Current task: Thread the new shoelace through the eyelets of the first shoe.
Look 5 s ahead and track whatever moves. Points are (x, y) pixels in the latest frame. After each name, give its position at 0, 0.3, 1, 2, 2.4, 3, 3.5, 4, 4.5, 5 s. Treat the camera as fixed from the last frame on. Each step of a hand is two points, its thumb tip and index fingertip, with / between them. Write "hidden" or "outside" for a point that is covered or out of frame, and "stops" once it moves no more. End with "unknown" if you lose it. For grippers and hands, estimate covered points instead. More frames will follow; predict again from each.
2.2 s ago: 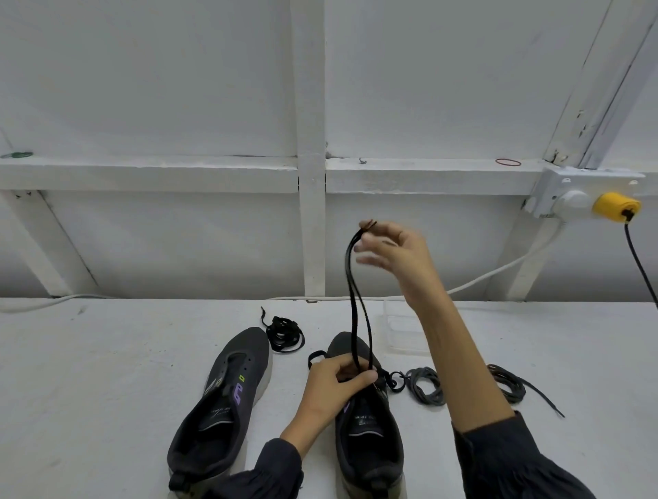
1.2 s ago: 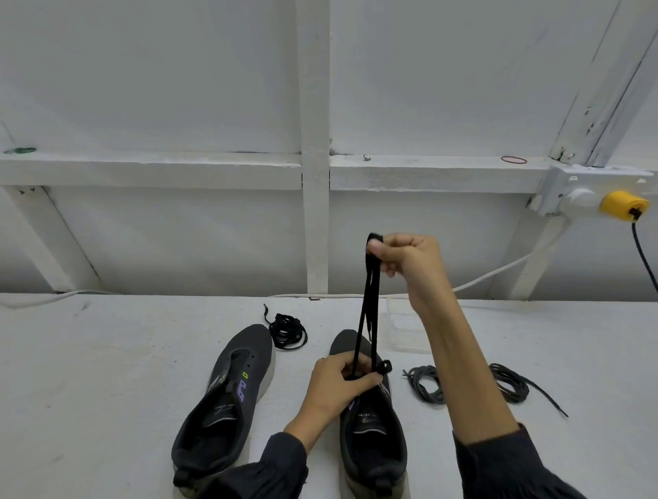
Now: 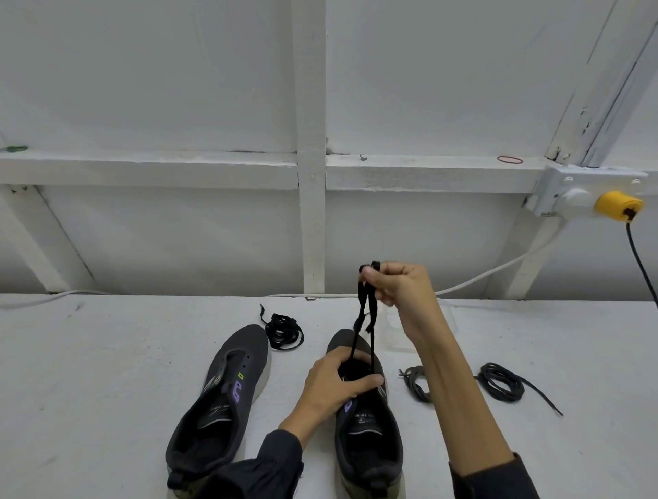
flat black shoelace: (366, 309) (362, 297) (379, 331) (390, 384) (397, 374) (365, 379) (386, 367) (362, 359) (356, 367) (377, 371)
left hand: (385, 378)/(372, 358) (384, 376)/(370, 358) (340, 344)/(344, 332) (332, 378)/(331, 356) (390, 374)/(393, 378) (302, 397)/(307, 371) (381, 371)/(383, 368) (358, 349)/(364, 356) (331, 360)/(347, 357) (366, 379)/(366, 383)
right hand: (361, 272)/(364, 283) (360, 247)/(359, 252) (387, 333)/(373, 311) (412, 389)/(406, 362) (401, 372)/(397, 332) (424, 452)/(402, 435) (392, 361)/(390, 365) (355, 318)/(355, 321) (370, 321)/(364, 323) (366, 336)/(365, 344)

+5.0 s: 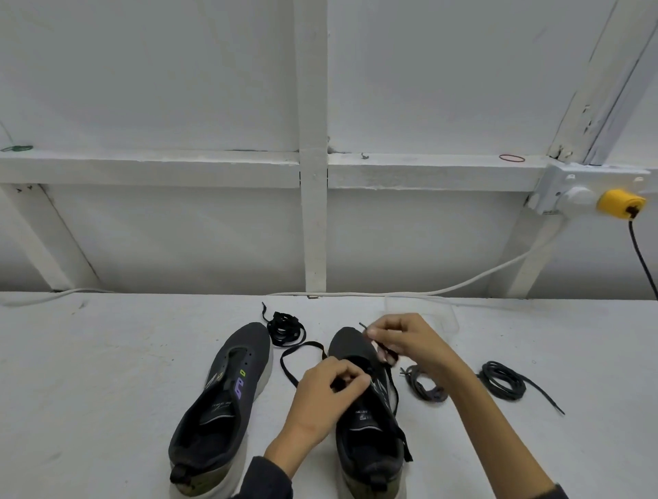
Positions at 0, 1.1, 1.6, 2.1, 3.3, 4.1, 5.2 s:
flat black shoelace: (378, 368) (385, 382) (373, 377) (372, 375) (350, 365) stops
left hand: (367, 376)/(368, 380) (366, 372)/(365, 366) (374, 387)/(372, 382) (379, 392)/(374, 385) (333, 372)/(339, 370) (343, 384)/(347, 389) (346, 388)/(347, 385)
right hand: (367, 333)/(367, 342) (399, 401)/(401, 404) (388, 396)/(384, 398) (379, 385)/(379, 392) (354, 387)/(365, 387) (348, 391)/(348, 392) (349, 393)/(349, 391)

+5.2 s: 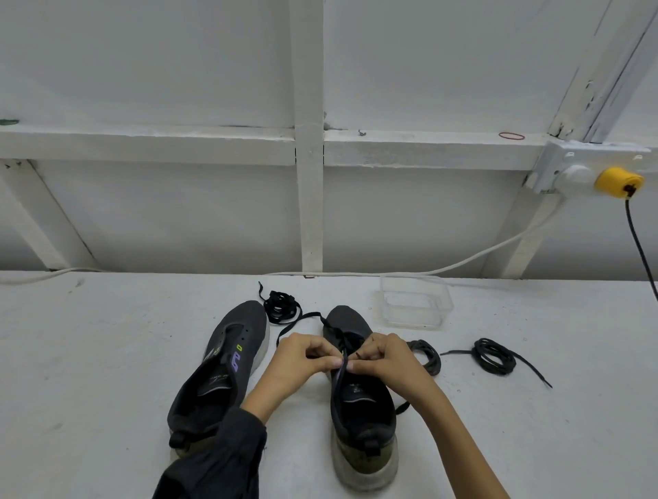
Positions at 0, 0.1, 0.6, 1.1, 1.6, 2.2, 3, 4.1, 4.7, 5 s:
flat black shoelace: (342, 341) (341, 341) (342, 343) (348, 344) (347, 340) (349, 346) (357, 327) (353, 305) (359, 332) (363, 296)
left hand: (340, 362)/(342, 359) (338, 359)/(341, 360) (340, 358)/(343, 351) (337, 359)/(348, 350) (353, 350)/(359, 352) (379, 358)/(375, 335) (373, 359)/(373, 346) stops
right hand: (344, 367)/(343, 365) (344, 368)/(345, 369) (343, 366)/(347, 372) (359, 344)/(357, 346) (349, 350)/(347, 338) (352, 347)/(349, 340) (356, 269)/(365, 237) (351, 248)/(354, 245) (349, 319)/(367, 334) (359, 255)/(366, 267)

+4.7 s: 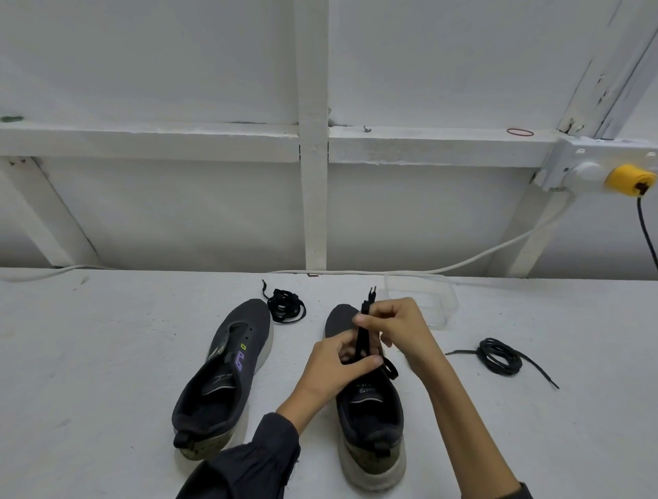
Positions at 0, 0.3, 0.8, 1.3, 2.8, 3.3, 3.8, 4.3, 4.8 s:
flat black shoelace: (364, 331) (368, 295) (362, 296) (362, 286) (365, 342) (361, 344) (363, 342) (392, 360) (398, 372)
left hand: (383, 357)/(377, 342) (381, 359)/(377, 346) (391, 366)/(371, 332) (390, 371)/(369, 341) (343, 314)/(348, 305) (311, 328)/(314, 334) (349, 317)/(349, 308) (361, 356)/(367, 353) (374, 367)/(376, 362)
right hand: (354, 318)/(371, 333) (364, 253)/(371, 266) (357, 252)/(362, 266) (356, 233)/(358, 246) (367, 314)/(364, 312) (376, 323)/(368, 322) (359, 312)/(354, 315) (390, 302)/(376, 289) (394, 305)/(383, 310)

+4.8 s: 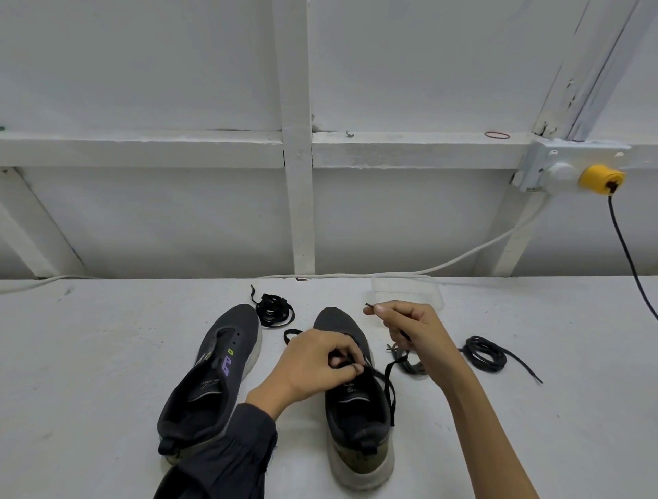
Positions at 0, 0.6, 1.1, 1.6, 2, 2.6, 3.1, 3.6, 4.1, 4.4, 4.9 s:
flat black shoelace: (382, 370) (368, 360) (364, 356) (362, 354) (362, 352) (355, 351) (349, 352) (346, 352) (332, 349) stops
left hand: (360, 367)/(362, 362) (367, 357)/(350, 369) (361, 364)/(361, 367) (357, 369)/(356, 372) (358, 368)/(358, 370) (368, 379)/(364, 369) (362, 377)/(359, 374) (335, 352)/(336, 364) (323, 359)/(326, 375) (330, 369)/(331, 376) (335, 365)/(337, 370)
right hand: (378, 305)/(367, 310) (371, 370)/(374, 371) (377, 374)/(377, 376) (379, 369)/(378, 372) (377, 372)/(376, 375) (366, 371)/(369, 366) (360, 367)/(359, 361) (350, 370)/(346, 359) (340, 376)/(346, 376) (336, 375)/(337, 371) (338, 376)/(338, 370)

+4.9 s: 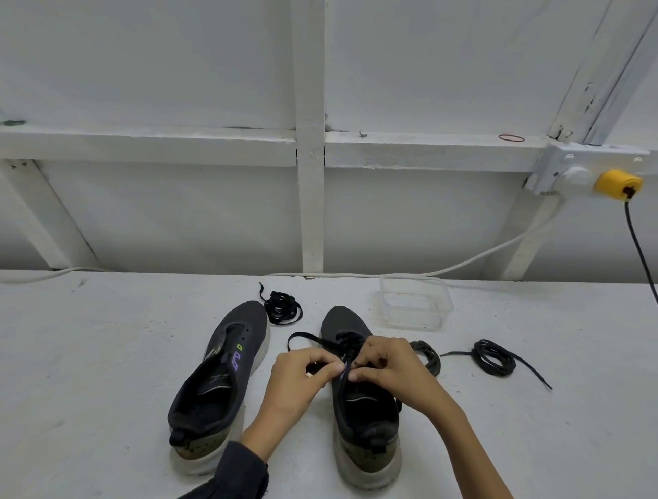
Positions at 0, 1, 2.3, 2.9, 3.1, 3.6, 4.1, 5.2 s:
flat black shoelace: (340, 348) (340, 350) (352, 348) (355, 349) (351, 353) (358, 346) (351, 298) (359, 287)
left hand: (343, 364)/(345, 369) (333, 359)/(340, 357) (355, 355)/(348, 367) (362, 357)/(369, 356) (370, 362)/(369, 347) (377, 364)/(373, 358) (372, 360)/(373, 360) (378, 361)/(378, 355)
right hand: (347, 375)/(346, 369) (344, 374)/(346, 367) (361, 343)/(357, 341) (355, 356)/(352, 345) (354, 352)/(356, 350) (352, 331)/(353, 327) (352, 251)/(355, 228) (355, 238)/(357, 241)

